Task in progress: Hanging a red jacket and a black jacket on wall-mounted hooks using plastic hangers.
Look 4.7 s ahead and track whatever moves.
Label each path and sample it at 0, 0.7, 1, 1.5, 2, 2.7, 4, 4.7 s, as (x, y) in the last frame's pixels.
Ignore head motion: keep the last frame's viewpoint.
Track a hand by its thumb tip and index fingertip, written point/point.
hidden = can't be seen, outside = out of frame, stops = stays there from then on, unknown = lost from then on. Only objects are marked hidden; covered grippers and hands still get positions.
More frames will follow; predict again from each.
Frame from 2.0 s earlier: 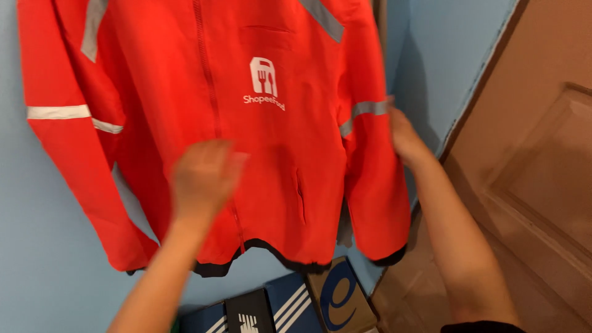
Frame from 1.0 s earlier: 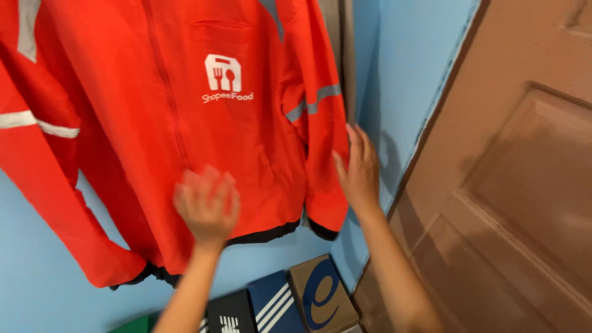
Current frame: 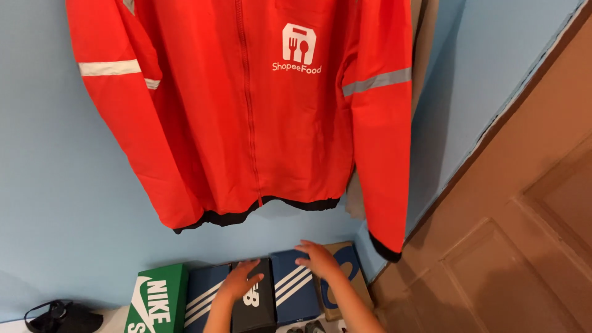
left hand: (264, 278)/(259, 260) (261, 309)/(265, 285) (304, 327)/(310, 306) outside outside unknown
right hand: (296, 263)/(295, 247) outside/(376, 311) outside outside unknown

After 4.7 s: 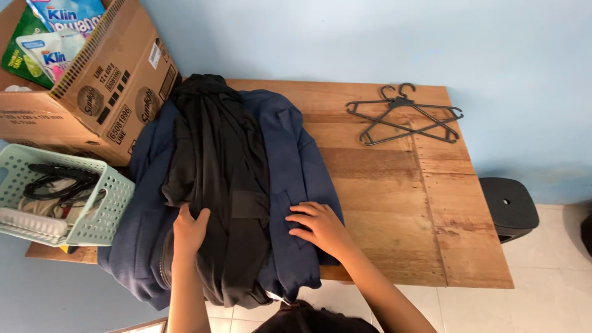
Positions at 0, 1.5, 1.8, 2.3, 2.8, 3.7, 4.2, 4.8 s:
black hooded zip jacket: (222, 190) (227, 183) (220, 194) (192, 227) (210, 199) (384, 165) (330, 213) (336, 206)
left hand: (206, 209)/(188, 203) (208, 161)/(201, 162) (192, 178)/(186, 163) (144, 244)/(132, 208) (165, 200)/(142, 152) (334, 67)/(313, 22) (285, 134)/(273, 118) (346, 186)/(345, 157)
right hand: (291, 235)/(288, 221) (234, 169)/(254, 151) (239, 169)/(241, 157) (241, 182)/(248, 157) (303, 142)/(289, 140) (520, 24)/(547, 9) (379, 145)/(382, 129) (402, 202)/(424, 181)

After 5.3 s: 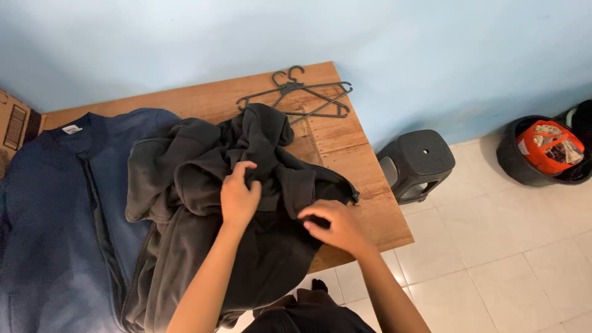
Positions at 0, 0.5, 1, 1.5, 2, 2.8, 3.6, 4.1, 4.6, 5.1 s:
black hooded zip jacket: (236, 213) (213, 220) (205, 227) (206, 236) (197, 244) (165, 279) outside outside outside outside
left hand: (256, 182)/(251, 164) (92, 215)/(87, 199) (237, 176)/(232, 159) (122, 232)/(132, 230) (147, 260)/(123, 250) outside/(131, 328) outside outside outside outside
right hand: (308, 220)/(307, 215) (303, 212)/(297, 198) (234, 272)/(218, 254) (245, 199)/(243, 183) (219, 183)/(211, 179) (206, 265)/(207, 252) (426, 305)/(423, 317) outside outside outside

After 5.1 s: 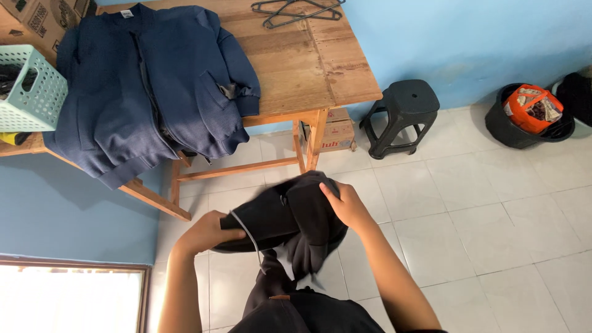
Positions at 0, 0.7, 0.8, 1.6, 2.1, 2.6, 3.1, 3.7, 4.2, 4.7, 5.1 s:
black hooded zip jacket: (291, 222) (256, 165) (245, 147) (203, 9) (230, 90) (232, 90) (211, 69) (220, 86) (221, 85) (219, 82) (218, 93)
left hand: (243, 232)/(239, 229) (159, 137)/(158, 132) (146, 101)/(141, 90) outside (220, 39)/(211, 27) (224, 65)/(212, 52) (221, 134)/(214, 118) (234, 162)/(231, 151) (238, 155)/(234, 140) (265, 178)/(247, 161) (248, 185)/(249, 183)
right hand: (323, 184)/(324, 190) (347, 104)/(344, 106) (343, 76)/(339, 82) outside (236, 54)/(234, 25) (235, 64)/(240, 40) (255, 127)/(270, 103) (249, 134)/(248, 121) (253, 151)/(253, 152) (253, 155)/(261, 158) (258, 164)/(260, 168)

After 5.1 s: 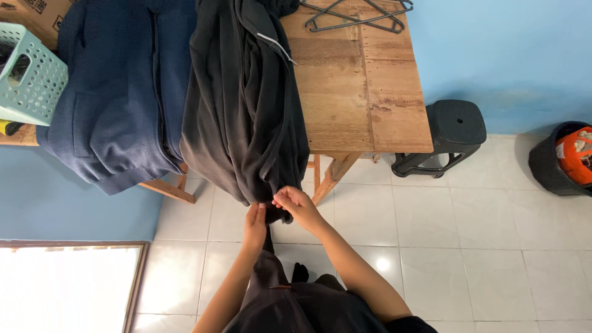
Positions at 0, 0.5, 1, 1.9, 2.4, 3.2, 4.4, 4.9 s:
black hooded zip jacket: (245, 102) (246, 107) (245, 108) (249, 111) (250, 112) (247, 113) (247, 119) (248, 121)
left hand: (261, 206)/(263, 202) (246, 206)/(265, 198) (257, 214)/(260, 205) (257, 211)/(262, 206) (245, 223)/(250, 221) (265, 228)/(265, 228) (267, 232)/(265, 235) (263, 231)/(259, 238)
right hand: (277, 197)/(278, 200) (283, 233)/(281, 240) (284, 234)/(281, 236) (316, 208)/(313, 207) (299, 213)/(296, 212) (293, 219)/(293, 221) (281, 227)/(285, 231) (277, 238)/(287, 245)

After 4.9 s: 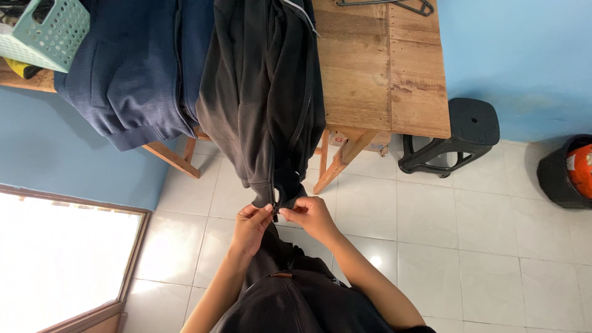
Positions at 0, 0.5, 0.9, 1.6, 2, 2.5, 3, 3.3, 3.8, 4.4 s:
left hand: (267, 206)/(263, 213) (252, 205)/(251, 206) (242, 210)/(238, 213) (241, 218)/(241, 218) (228, 213)/(230, 213) (234, 217)/(237, 214) (239, 219)/(243, 220) (237, 215)/(237, 216) (233, 209)/(240, 213) (239, 214)/(242, 223)
right hand: (281, 212)/(291, 220) (260, 226)/(264, 212) (246, 218)/(249, 212) (243, 207)/(253, 207) (232, 202)/(241, 202) (230, 217)/(237, 215) (241, 206)/(249, 206) (238, 198)/(246, 201) (233, 208)/(241, 208) (254, 156)/(260, 159)

